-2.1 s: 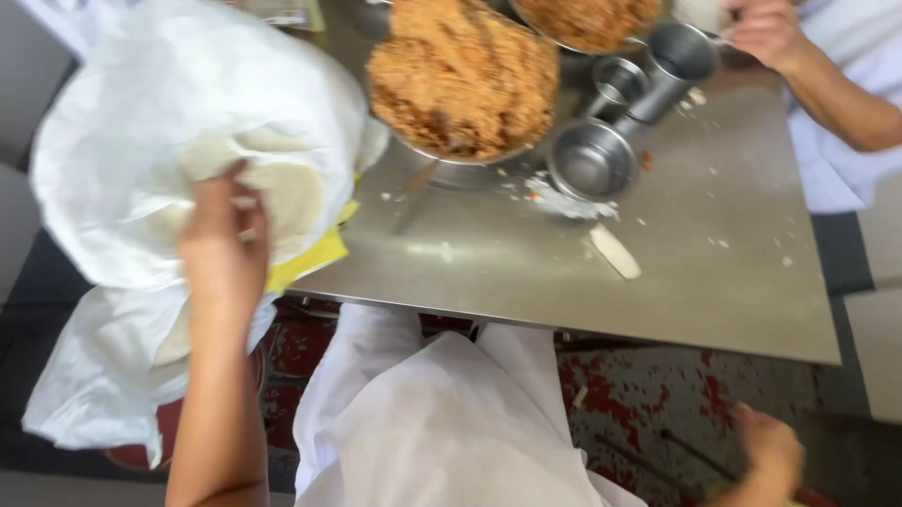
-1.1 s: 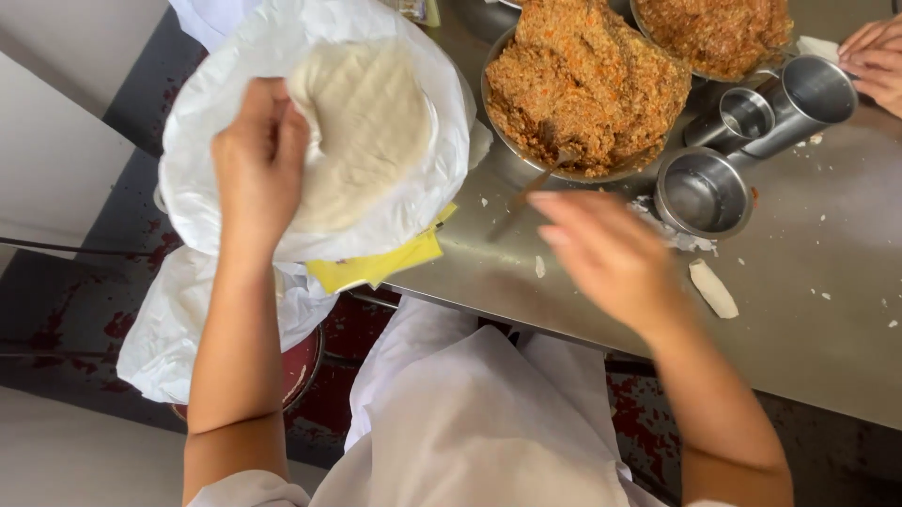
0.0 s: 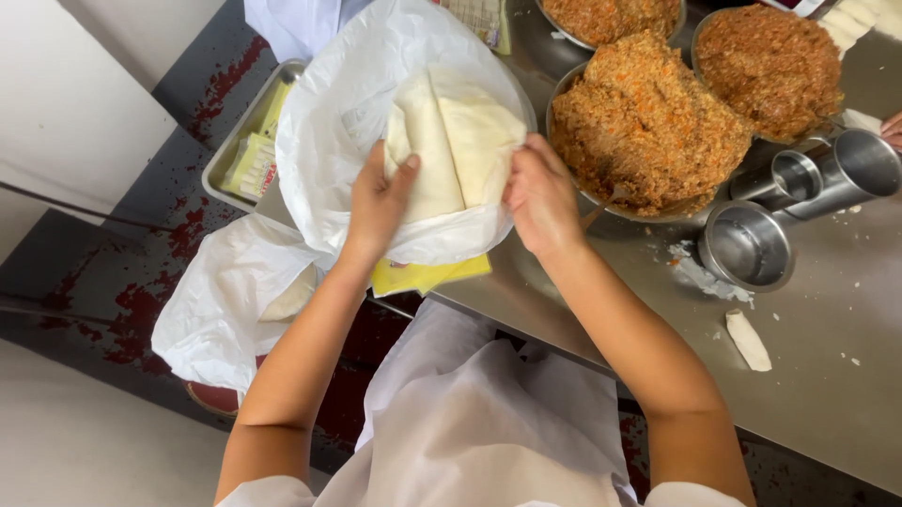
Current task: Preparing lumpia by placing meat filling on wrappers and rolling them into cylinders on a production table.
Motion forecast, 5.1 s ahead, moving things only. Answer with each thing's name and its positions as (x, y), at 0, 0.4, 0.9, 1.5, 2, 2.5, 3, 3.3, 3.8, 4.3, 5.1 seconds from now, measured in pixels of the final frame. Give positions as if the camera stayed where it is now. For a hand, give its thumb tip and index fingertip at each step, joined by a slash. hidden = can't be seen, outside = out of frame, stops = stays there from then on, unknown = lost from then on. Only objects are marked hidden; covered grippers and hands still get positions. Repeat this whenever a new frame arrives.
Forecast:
stack of lumpia wrappers: (451, 144) (729, 278) (572, 329) (616, 306) (630, 296) (591, 314) (445, 186) (429, 187) stops
lumpia wrapper roll: hidden hidden hidden hidden hidden (626, 331) (647, 304) (617, 312) (613, 299) (615, 298) (606, 298)
metal fork: (598, 211) (598, 211) (598, 211) (598, 211) (598, 211) (598, 211) (598, 211) (598, 211) (598, 211) (619, 203) (658, 188)
left hand: (413, 158)/(397, 139) (400, 160)/(380, 114) (552, 344)/(555, 343) (616, 333)/(606, 308) (622, 311)/(621, 293) (601, 294)/(611, 271) (452, 180)/(441, 124) (628, 284)/(630, 282) (562, 329)/(585, 325) (570, 342)/(577, 336) (575, 352)/(582, 348)
right hand: (519, 154)/(512, 147) (828, 285)/(831, 267) (720, 345)/(724, 318) (632, 361)/(642, 338) (641, 325)/(636, 317) (670, 301)/(658, 295) (688, 280)/(686, 273) (640, 306)/(644, 281) (718, 256)/(727, 241) (620, 264)/(636, 230) (654, 204)/(653, 213)

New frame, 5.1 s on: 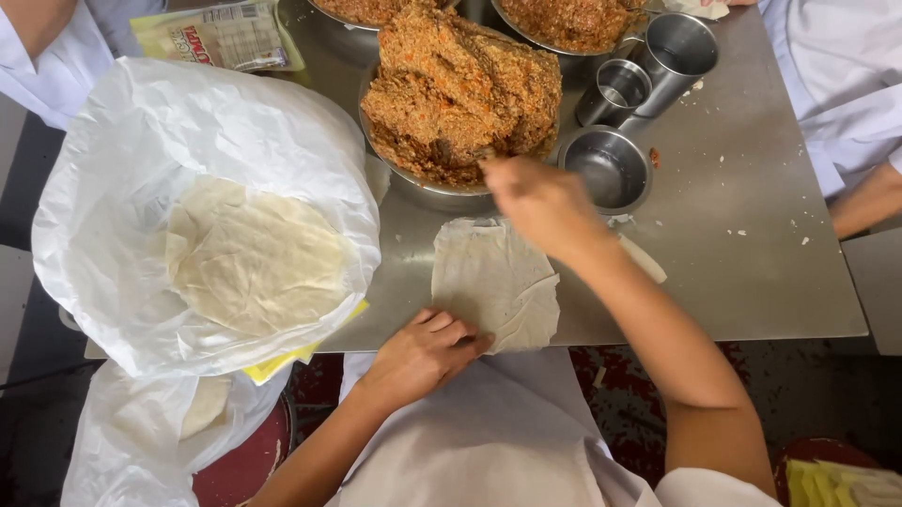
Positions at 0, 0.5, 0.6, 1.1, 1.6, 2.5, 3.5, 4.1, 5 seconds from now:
lumpia wrapper roll: (495, 283) (495, 283) (495, 283) (495, 283) (494, 282) (503, 262) stops
metal fork: (488, 163) (577, 123) (588, 131) (616, 175) (604, 264) (509, 169) (503, 193) stops
left hand: (478, 354)/(484, 346) (476, 349)/(483, 347) (479, 350)/(484, 346) (466, 341)/(495, 342) (483, 348)/(479, 350) (472, 252)/(474, 245) (490, 299)/(508, 280) (489, 298)/(497, 289) (486, 267)/(492, 263)
right hand: (490, 180)/(495, 189) (558, 121)/(549, 129) (581, 124)/(572, 127) (623, 167)/(611, 170) (600, 254)/(593, 259) (531, 171)/(515, 173) (546, 288)/(526, 279) (511, 305)/(496, 290) (508, 272)/(499, 259)

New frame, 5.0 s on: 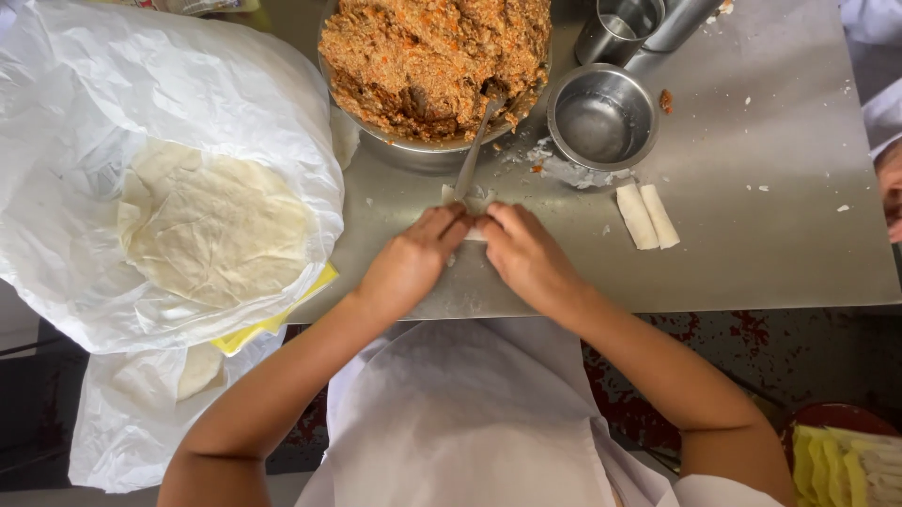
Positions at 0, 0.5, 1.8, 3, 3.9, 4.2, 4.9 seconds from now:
stack of lumpia wrappers: (216, 225) (216, 225) (203, 217) (417, 218) (404, 225) (424, 219) (329, 195)
lumpia wrapper roll: (472, 225) (474, 208) (705, 218) stops
left hand: (458, 231)/(466, 227) (449, 205)/(447, 216) (269, 238)/(263, 239) (415, 296)/(388, 256) (399, 282)/(393, 284) (402, 269)/(397, 237) (257, 221)/(267, 253)
right hand: (488, 235)/(479, 222) (492, 210)/(486, 206) (683, 211)/(698, 180) (425, 283)/(417, 287) (406, 274)/(398, 274) (478, 239)/(475, 230) (594, 207)/(589, 195)

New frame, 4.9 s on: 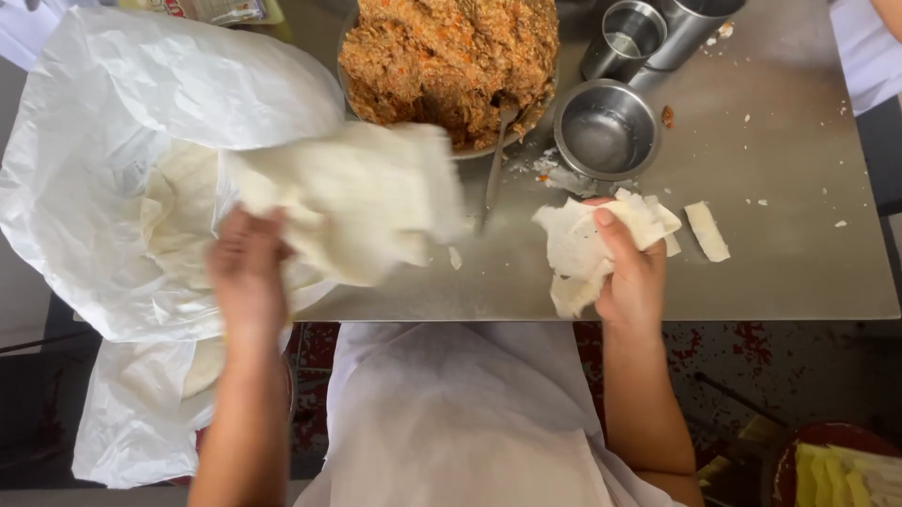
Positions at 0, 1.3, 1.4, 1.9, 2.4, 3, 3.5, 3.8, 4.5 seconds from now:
stack of lumpia wrappers: (345, 197) (251, 197) stops
lumpia wrapper roll: (599, 242) (504, 300) (513, 295) (500, 284) (452, 251) (495, 293) (486, 273) (477, 279) (486, 278)
left hand: (278, 217)/(286, 248) (455, 252)/(467, 254) (462, 254)/(472, 250) (463, 245)/(474, 236) (475, 339)/(476, 300) (434, 264)/(443, 260) (452, 271)/(452, 246) (463, 233)/(458, 220) (448, 244)/(443, 240)
right hand: (598, 214)/(595, 203) (554, 285)/(553, 265) (575, 278)/(568, 262) (508, 328)/(525, 246) (489, 317)/(475, 281) (548, 269)/(539, 263) (524, 243)/(526, 200) (499, 231)/(489, 220) (538, 228)/(527, 224)

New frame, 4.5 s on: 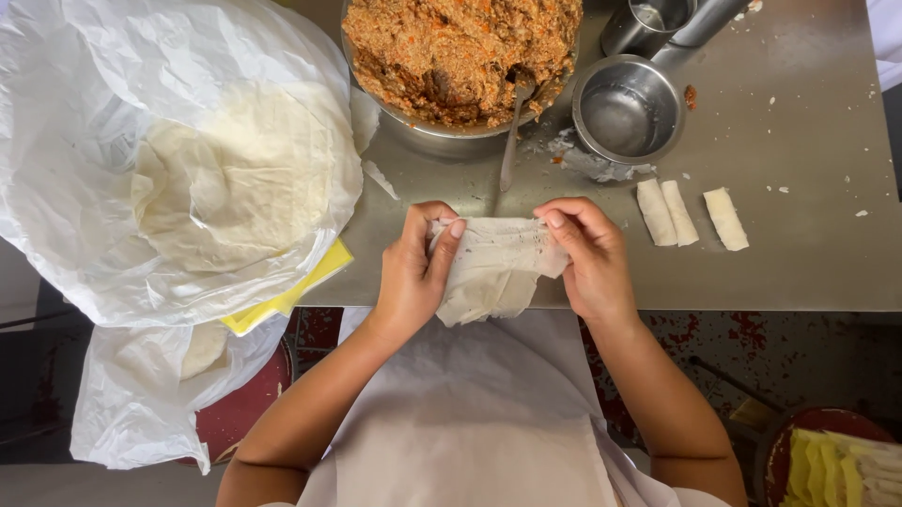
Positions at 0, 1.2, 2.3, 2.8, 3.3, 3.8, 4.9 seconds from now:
lumpia wrapper roll: (496, 265) (451, 238) (461, 240) (445, 257) (458, 242) stops
metal fork: (513, 138) (513, 138) (513, 138) (513, 138) (516, 110) (598, 14) (588, 222)
left hand: (457, 228)/(452, 224) (491, 312)/(484, 282) (466, 315)/(485, 301) (465, 322)/(488, 311) (462, 315)/(479, 304) (452, 299)/(484, 300) (463, 321)/(465, 316)
right hand: (552, 212)/(541, 209) (458, 225)/(444, 174) (570, 158)/(596, 111) (426, 255)/(407, 193) (500, 149)/(498, 136) (587, 8)/(574, 6) (602, 211)/(588, 214)

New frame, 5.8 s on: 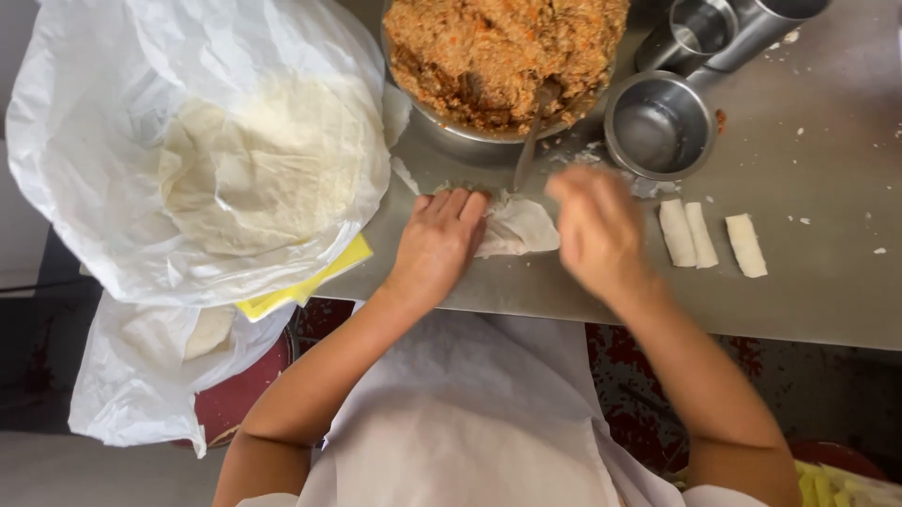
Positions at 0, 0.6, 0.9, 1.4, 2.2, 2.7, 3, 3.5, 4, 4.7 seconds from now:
lumpia wrapper roll: (505, 227) (490, 237) (490, 226) (487, 228) (497, 229) (499, 236) (498, 223) (502, 224) (499, 206) (524, 258)
left hand: (482, 216)/(476, 219) (480, 281)/(489, 270) (491, 273)/(499, 260) (489, 268)/(506, 253) (488, 271)/(496, 258) (489, 233)/(498, 232) (474, 247)/(497, 235) (494, 215)/(496, 225) (482, 196)/(494, 199) (511, 269)/(535, 236)
right hand: (565, 194)/(546, 183) (529, 282)/(510, 264) (543, 273)/(525, 253) (529, 266)/(514, 256) (512, 279)/(498, 258) (523, 237)/(511, 232) (515, 254)/(502, 238) (525, 223)/(510, 215) (527, 203)/(525, 209) (538, 251)/(530, 224)

